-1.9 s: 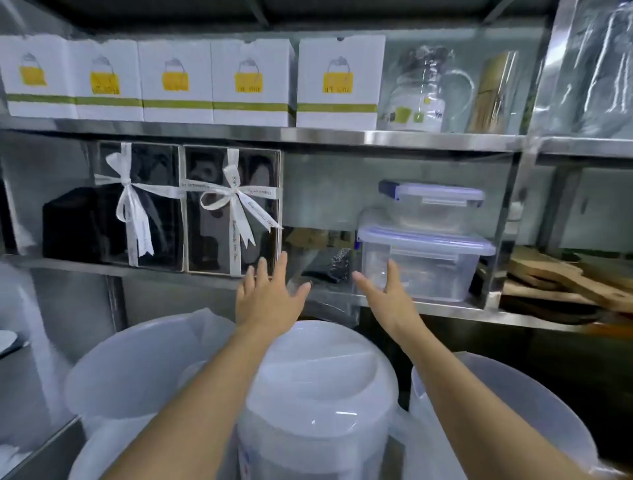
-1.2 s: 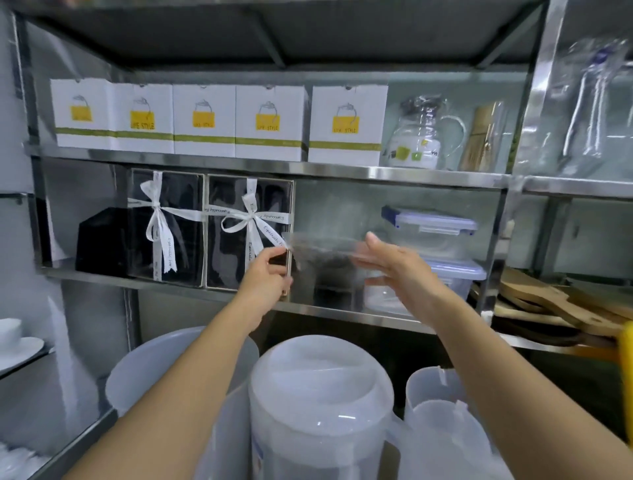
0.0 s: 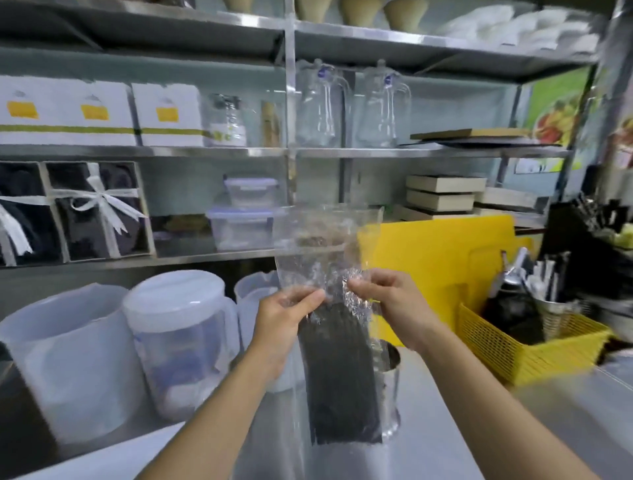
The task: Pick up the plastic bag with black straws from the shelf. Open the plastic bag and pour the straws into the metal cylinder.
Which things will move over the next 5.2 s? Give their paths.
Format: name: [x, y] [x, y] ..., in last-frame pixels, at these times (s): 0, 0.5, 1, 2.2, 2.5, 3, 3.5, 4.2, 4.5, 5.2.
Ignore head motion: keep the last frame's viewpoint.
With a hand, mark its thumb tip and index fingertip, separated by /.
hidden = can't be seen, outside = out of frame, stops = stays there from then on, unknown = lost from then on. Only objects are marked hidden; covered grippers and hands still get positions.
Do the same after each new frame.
clear plastic bag: [334, 322] [458, 358] [495, 361] [458, 405] [483, 382] [491, 373] [488, 340] [486, 316] [492, 317] [480, 295]
bundle of black straws: [339, 374] [494, 403] [551, 452] [510, 469] [524, 441] [504, 419] [529, 392] [522, 370] [528, 380] [524, 362]
left hand: [323, 293]/[328, 295] [437, 332]/[404, 322] [540, 396]/[506, 360] [426, 352]/[431, 348] [452, 325]/[481, 313] [472, 331]/[460, 307] [510, 300]/[496, 306] [496, 253]/[490, 262] [504, 255]/[495, 263] [409, 292]/[347, 281]
right hand: [344, 281]/[355, 293] [453, 308]/[469, 323] [478, 348]/[511, 356] [500, 377]/[502, 365] [504, 370]/[510, 348] [515, 380]/[501, 359] [537, 325]/[545, 325] [573, 353]/[563, 319] [560, 331]/[556, 327] [586, 316]/[570, 311]

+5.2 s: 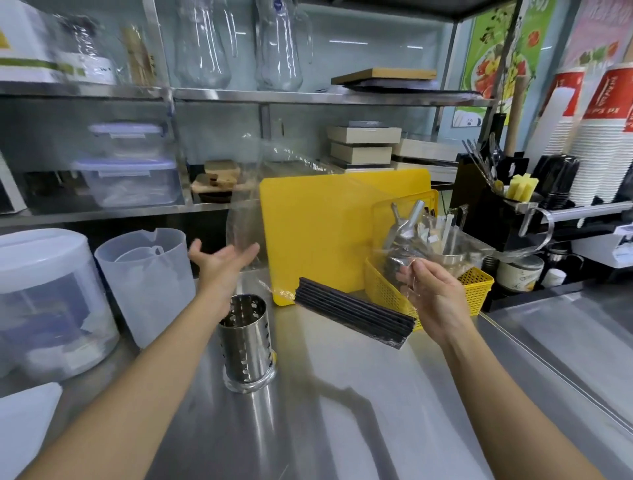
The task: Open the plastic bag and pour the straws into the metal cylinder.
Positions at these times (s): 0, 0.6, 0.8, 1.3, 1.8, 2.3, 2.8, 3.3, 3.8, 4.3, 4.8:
clear plastic bag: [326, 247] [321, 257] [320, 262] [309, 264] [306, 249] [312, 248] [306, 258] [305, 254] [297, 241] [288, 227] [287, 223]
bundle of black straws: [354, 312] [342, 321] [312, 316] [336, 324] [339, 306] [339, 297] [321, 310] [332, 302] [331, 283] [323, 273] [314, 273]
left hand: [257, 247]/[201, 237] [264, 204]/[257, 204] [256, 205]/[251, 208] [254, 219]/[208, 181] [302, 202]/[298, 177] [330, 186]/[326, 198] [319, 203]/[316, 212] [305, 203]/[302, 211] [278, 194]/[277, 202] [257, 192]/[259, 197] [245, 195]/[245, 201]
right hand: [414, 265]/[406, 261] [393, 261]/[390, 266] [376, 304]/[377, 293] [404, 281]/[399, 279] [409, 241]/[400, 242] [418, 240]/[410, 242] [381, 266]/[372, 276] [381, 277]/[380, 275] [374, 247]/[372, 246] [364, 227]/[363, 226] [353, 218]/[353, 218]

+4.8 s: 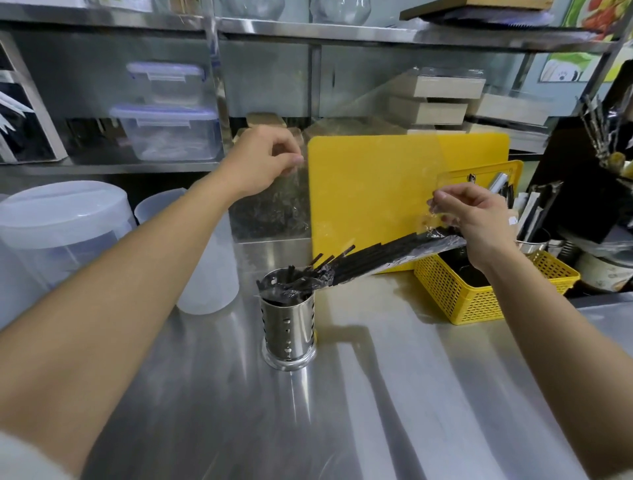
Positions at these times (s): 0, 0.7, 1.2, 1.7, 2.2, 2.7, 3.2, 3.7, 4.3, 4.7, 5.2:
clear plastic bag: [351, 193] [314, 182] [285, 179] [273, 185] [256, 189] [241, 192] [245, 189] [248, 171] [255, 184] [263, 189] [258, 152]
bundle of black straws: [381, 257] [352, 246] [329, 243] [323, 236] [319, 241] [305, 263] [289, 286] stops
left hand: [303, 155]/[303, 163] [253, 168]/[257, 173] [218, 184]/[221, 183] [202, 198]/[209, 194] [205, 205]/[211, 203] [191, 210]/[193, 209] [190, 202]/[193, 200] [179, 184]/[180, 182] [194, 188]/[195, 187] [206, 198]/[203, 199] [184, 164]/[185, 162]
right hand: [435, 193]/[435, 193] [390, 157]/[389, 160] [343, 139]/[342, 142] [386, 120]/[384, 124] [361, 174]/[353, 170] [344, 153]/[337, 154] [350, 139]/[348, 142] [346, 123]/[346, 131] [334, 131]/[335, 140] [337, 131]/[337, 139] [359, 104]/[360, 115]

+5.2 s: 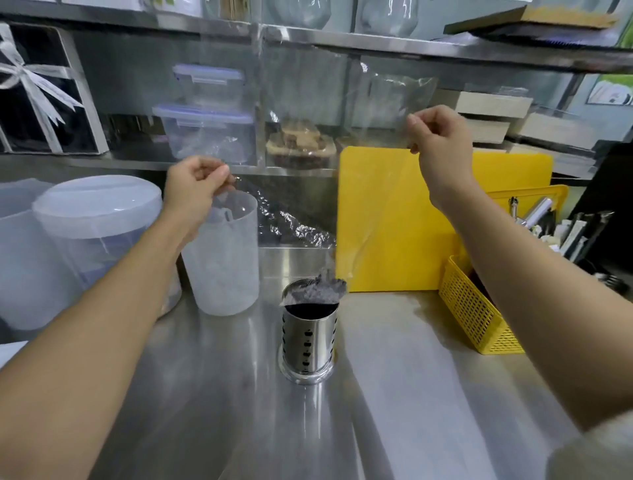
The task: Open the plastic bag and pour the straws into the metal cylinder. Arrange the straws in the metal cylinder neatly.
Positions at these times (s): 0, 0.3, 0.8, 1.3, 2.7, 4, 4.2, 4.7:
clear plastic bag: [307, 163] [329, 136] [459, 173] [508, 372] [485, 421] stops
left hand: [223, 167]/[224, 165] [225, 133]/[225, 130] [345, 176]/[349, 178] [434, 368]/[432, 365] [352, 349]/[350, 336] [327, 327]/[306, 287] [329, 317]/[308, 287] [313, 277]/[310, 254]
right hand: [407, 119]/[408, 129] [451, 75]/[453, 87] [600, 115]/[598, 131] [565, 306]/[565, 321] [387, 310]/[390, 304] [322, 290]/[329, 293] [323, 291]/[329, 287] [318, 284]/[328, 283]

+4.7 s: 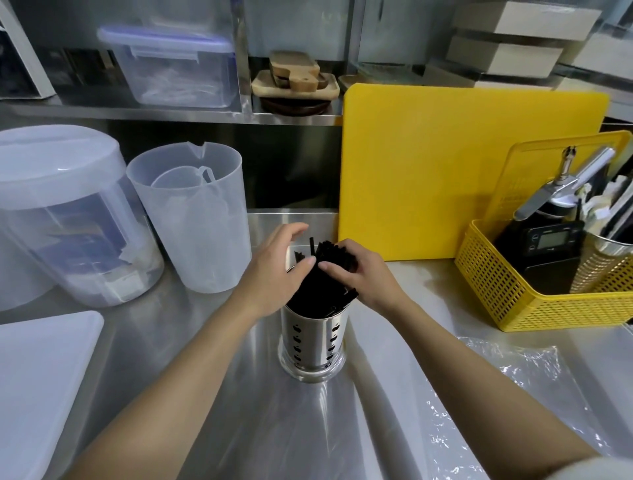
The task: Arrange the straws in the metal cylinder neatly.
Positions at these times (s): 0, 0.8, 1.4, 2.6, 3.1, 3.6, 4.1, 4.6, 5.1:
bundle of black straws: [320, 282] [328, 279] [365, 205] [328, 340] [358, 368] [345, 380] [337, 385] [326, 385] [326, 406]
left hand: [313, 254]/[309, 225] [327, 253]/[335, 238] [367, 219]/[363, 199] [359, 276]/[355, 294] [402, 335]/[392, 320] [383, 341]/[393, 325] [376, 351]/[384, 330] [365, 350]/[374, 337] [368, 366]/[375, 369]
right hand: [319, 261]/[332, 259] [332, 244]/[343, 250] [372, 142]/[379, 154] [326, 238]/[339, 265] [378, 264]/[355, 289] [374, 264]/[348, 302] [363, 271]/[372, 286] [396, 257]/[378, 275] [378, 283]/[378, 302]

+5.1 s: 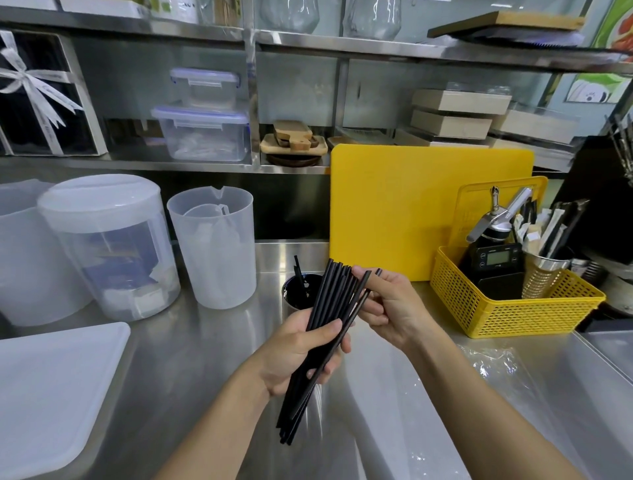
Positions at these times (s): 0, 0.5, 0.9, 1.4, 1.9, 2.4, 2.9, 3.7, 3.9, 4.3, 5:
bundle of black straws: [316, 346] [313, 345] [316, 352] [311, 351] [296, 347] [306, 355] [308, 356] [308, 357] [308, 358] [308, 357] [306, 369]
left hand: [344, 322]/[350, 328] [337, 320]/[341, 326] [347, 327]/[347, 327] [336, 319]/[341, 333] [320, 313]/[326, 318] [333, 320]/[345, 322] [333, 326]/[340, 324] [336, 334]/[346, 328] [333, 334]/[345, 327] [335, 343]/[348, 340] [332, 362]/[352, 359]
right hand: [351, 269]/[351, 282] [354, 267]/[350, 280] [349, 270]/[358, 286] [344, 268]/[333, 286] [344, 274]/[345, 288] [316, 292]/[312, 302] [322, 295]/[321, 298] [327, 296]/[341, 309] [328, 288]/[337, 300] [325, 284]/[326, 286] [330, 298]/[325, 294]

